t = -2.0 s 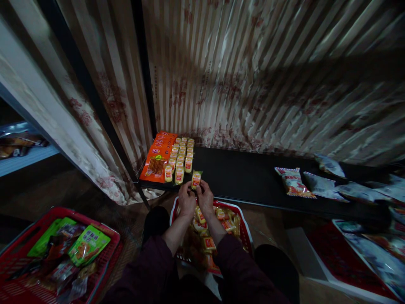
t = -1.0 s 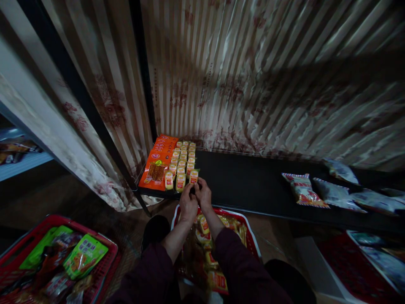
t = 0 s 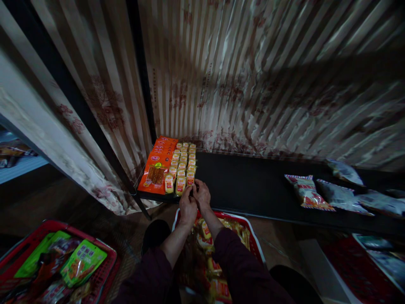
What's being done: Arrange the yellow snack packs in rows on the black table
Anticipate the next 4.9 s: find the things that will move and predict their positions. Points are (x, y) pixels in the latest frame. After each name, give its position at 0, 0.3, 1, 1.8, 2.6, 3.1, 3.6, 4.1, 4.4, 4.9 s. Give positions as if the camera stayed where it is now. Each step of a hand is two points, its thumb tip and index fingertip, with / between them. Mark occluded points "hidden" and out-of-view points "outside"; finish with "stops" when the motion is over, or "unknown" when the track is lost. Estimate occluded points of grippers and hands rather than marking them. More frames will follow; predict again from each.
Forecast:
left hand: (191, 199)/(193, 186) (192, 198)/(194, 185) (191, 198)/(193, 184) (191, 199)/(194, 185) (201, 230)/(206, 224) (201, 241)/(201, 227) unknown
right hand: (194, 185)/(194, 181) (195, 184)/(196, 176) (194, 179)/(194, 172) (196, 182)/(195, 177) (206, 214)/(203, 207) (213, 230)/(209, 220) (209, 233)/(205, 224) (208, 234)/(205, 226) (209, 236)/(207, 224) (210, 236)/(209, 221)

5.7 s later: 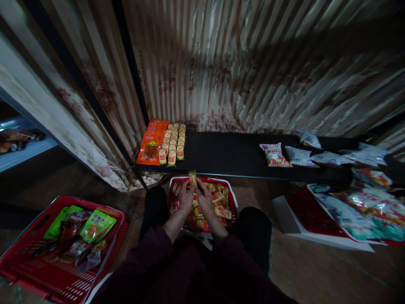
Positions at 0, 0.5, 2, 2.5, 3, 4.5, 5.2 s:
yellow snack pack: (193, 179) (192, 178) (191, 184) (191, 184) (192, 182) (197, 177) (191, 165)
right hand: (196, 188)/(195, 178) (197, 187)/(194, 180) (198, 188)/(194, 183) (197, 187)/(192, 184) (196, 185)/(196, 182) (199, 185)/(199, 180) (193, 172)/(193, 168)

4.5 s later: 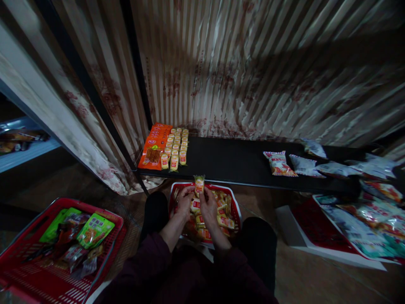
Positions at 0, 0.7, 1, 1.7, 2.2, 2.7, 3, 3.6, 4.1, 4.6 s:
yellow snack pack: (199, 184) (193, 171) (190, 168) (185, 162) stops
left hand: (194, 195)/(195, 189) (187, 183)/(189, 175) (185, 179)/(187, 170) (182, 174)/(184, 165) (182, 174)/(184, 164) (181, 174)/(185, 164) (181, 174)/(185, 164) (178, 173)/(184, 166) (175, 174)/(179, 167) (176, 174)/(178, 165)
right hand: (201, 192)/(201, 187) (195, 178)/(195, 174) (192, 173)/(192, 169) (188, 167)/(187, 163) (187, 167)/(187, 164) stops

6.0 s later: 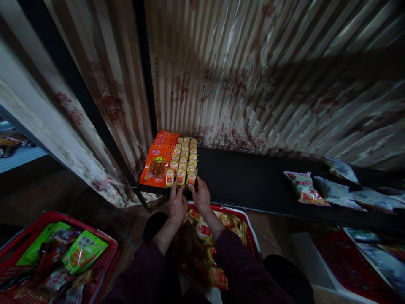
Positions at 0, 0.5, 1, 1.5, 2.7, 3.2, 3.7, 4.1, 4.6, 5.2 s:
left hand: (180, 196)/(185, 185) (174, 191)/(176, 182) (173, 186)/(169, 176) (174, 184)/(172, 175) (181, 186)/(177, 176) (181, 185)/(177, 175) (181, 187)/(175, 176) (183, 193)/(179, 181) (189, 206)/(187, 194) (198, 226)/(198, 214)
right hand: (191, 184)/(195, 176) (191, 184)/(195, 176) (191, 184)/(197, 173) (192, 183)/(195, 171) (189, 182)/(194, 170) (189, 182)/(194, 169) (188, 183)/(195, 170) (191, 187)/(197, 175) (194, 199)/(199, 186) (203, 219)/(203, 205)

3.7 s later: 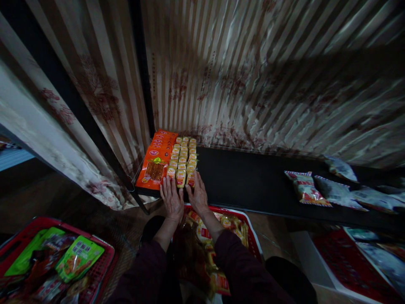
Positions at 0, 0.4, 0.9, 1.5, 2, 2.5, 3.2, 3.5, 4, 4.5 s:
left hand: (180, 189)/(174, 178) (182, 196)/(178, 184) (189, 210)/(187, 197) (199, 231)/(198, 218) (201, 249)/(205, 236) (205, 260)/(207, 249) (218, 303)/(215, 263) (210, 278)/(211, 254) (208, 235)/(205, 229) (205, 237)/(207, 230)
right hand: (188, 185)/(195, 171) (190, 190)/(197, 176) (195, 202)/(199, 188) (203, 223)/(204, 208) (209, 239)/(205, 227) (209, 248)/(202, 243) (219, 252)/(214, 238) (218, 252)/(213, 238) (228, 252)/(222, 237) (217, 239)/(215, 226)

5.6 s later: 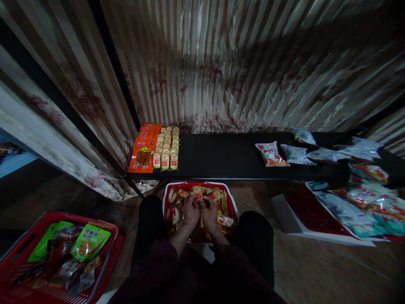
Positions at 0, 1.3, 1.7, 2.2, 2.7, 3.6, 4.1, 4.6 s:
yellow snack pack: (198, 196) (198, 187) (199, 186) (197, 187) stops
left hand: (193, 204)/(197, 196) (195, 197)/(197, 191) (199, 193)/(198, 190) (195, 195)/(196, 191) (193, 195)/(192, 188) (194, 195)/(194, 192) (194, 197)/(195, 194) unknown
right hand: (202, 200)/(202, 197) (200, 197)/(202, 189) (203, 197)/(202, 189) (204, 197)/(202, 190) (203, 196)/(202, 189) (204, 197)/(201, 190) (203, 198)/(199, 191) (200, 197)/(198, 192)

